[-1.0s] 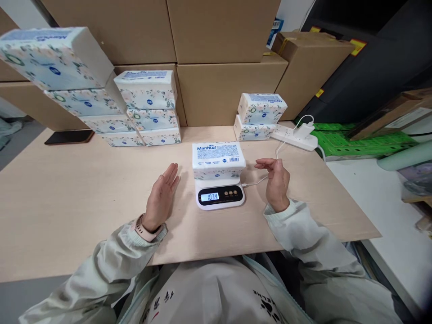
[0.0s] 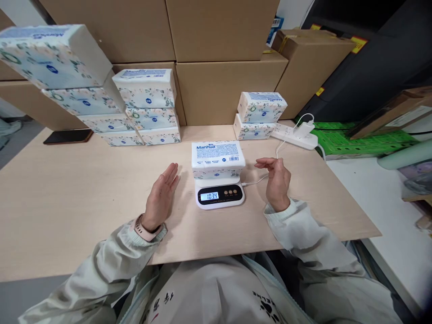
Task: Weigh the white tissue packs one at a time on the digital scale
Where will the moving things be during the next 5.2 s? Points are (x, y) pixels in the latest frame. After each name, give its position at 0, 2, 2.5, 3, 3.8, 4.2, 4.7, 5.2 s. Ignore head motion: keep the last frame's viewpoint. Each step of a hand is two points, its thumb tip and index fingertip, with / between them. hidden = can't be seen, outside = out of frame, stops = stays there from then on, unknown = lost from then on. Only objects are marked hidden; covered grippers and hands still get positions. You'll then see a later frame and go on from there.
white floral tissue pack: (145, 87) (145, 87) (145, 89) (175, 83) (218, 158) stops
left hand: (162, 173)/(176, 164) (235, 80)/(242, 83) (114, 89)/(107, 82) (130, 108)/(146, 97) (167, 176)/(169, 158) (166, 177)/(170, 160) (162, 176)/(172, 160) (161, 176)/(171, 160)
right hand: (282, 158)/(257, 162) (318, 75)/(315, 75) (195, 62)/(190, 83) (223, 89)/(206, 72) (278, 158)/(266, 147) (284, 160)/(267, 151) (296, 160)/(271, 152) (295, 159)/(270, 153)

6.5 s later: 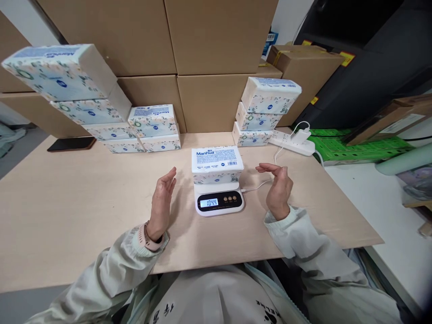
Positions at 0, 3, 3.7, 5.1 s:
white floral tissue pack: (153, 121) (174, 121) (215, 165) (215, 165)
left hand: (160, 182)/(175, 173) (146, 136)/(155, 132) (155, 174)/(169, 163) (157, 177)/(175, 166)
right hand: (287, 167)/(260, 166) (209, 125)/(198, 118) (272, 165)/(259, 156) (283, 164)/(263, 160)

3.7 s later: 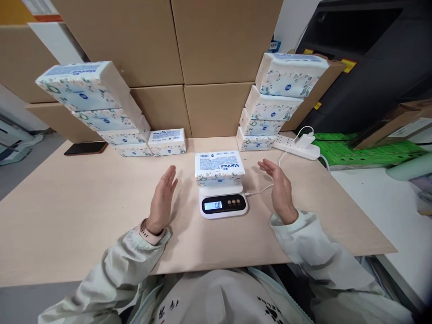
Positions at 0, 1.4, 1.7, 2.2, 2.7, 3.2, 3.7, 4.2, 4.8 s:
left hand: (164, 176)/(176, 166) (165, 179)/(181, 169) (166, 179)/(181, 169) (166, 180)/(182, 171) (167, 179)/(182, 171) (167, 180)/(183, 171) (167, 180)/(183, 172) (167, 180)/(183, 172) (169, 180)/(187, 173)
right hand: (276, 168)/(263, 160) (287, 168)/(267, 163) (288, 167)/(267, 164) (288, 167)/(267, 164) (289, 167)/(267, 165) (289, 167)/(266, 166) (289, 167)/(265, 166) (284, 168)/(262, 167) (272, 171)/(254, 169)

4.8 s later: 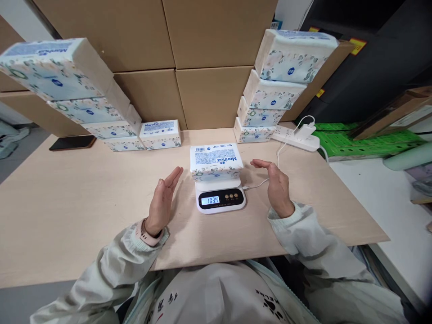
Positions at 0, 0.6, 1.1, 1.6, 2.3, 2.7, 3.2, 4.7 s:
white floral tissue pack: (215, 162) (241, 150) (265, 146) (269, 148) stops
white floral tissue pack: (161, 134) (161, 134) (161, 134) (162, 135) (158, 169) (199, 146) (219, 162) (219, 162)
left hand: (161, 177)/(181, 168) (212, 154)/(228, 153) (233, 135)/(229, 132) (175, 121)/(174, 126) (116, 159)/(144, 159) (150, 142)/(187, 138) unknown
right hand: (271, 164)/(252, 162) (264, 157)/(260, 141) (288, 146)/(290, 141) (305, 145)/(302, 139) (169, 149)/(165, 157) (233, 136)/(220, 120) (259, 163)/(253, 148) (290, 166)/(281, 152)

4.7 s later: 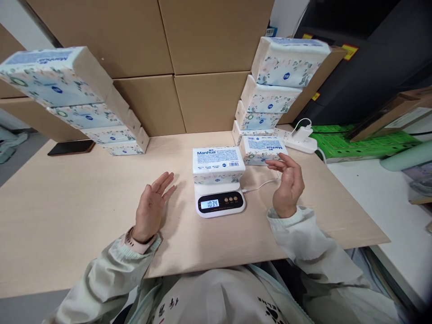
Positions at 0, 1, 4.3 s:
white floral tissue pack: (55, 76) (55, 76) (216, 158)
right hand: (288, 169)/(279, 155) (282, 168)/(266, 172) (247, 181)/(235, 151)

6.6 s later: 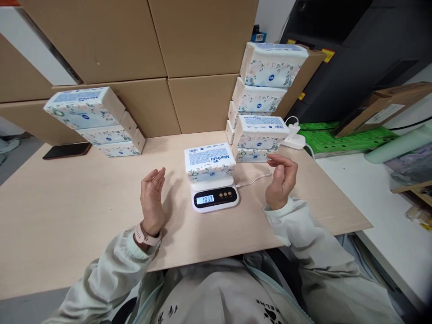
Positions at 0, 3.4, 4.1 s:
white floral tissue pack: (84, 107) (210, 156) (210, 159)
right hand: (280, 166)/(272, 158) (237, 175)/(233, 153) (270, 165)/(250, 170)

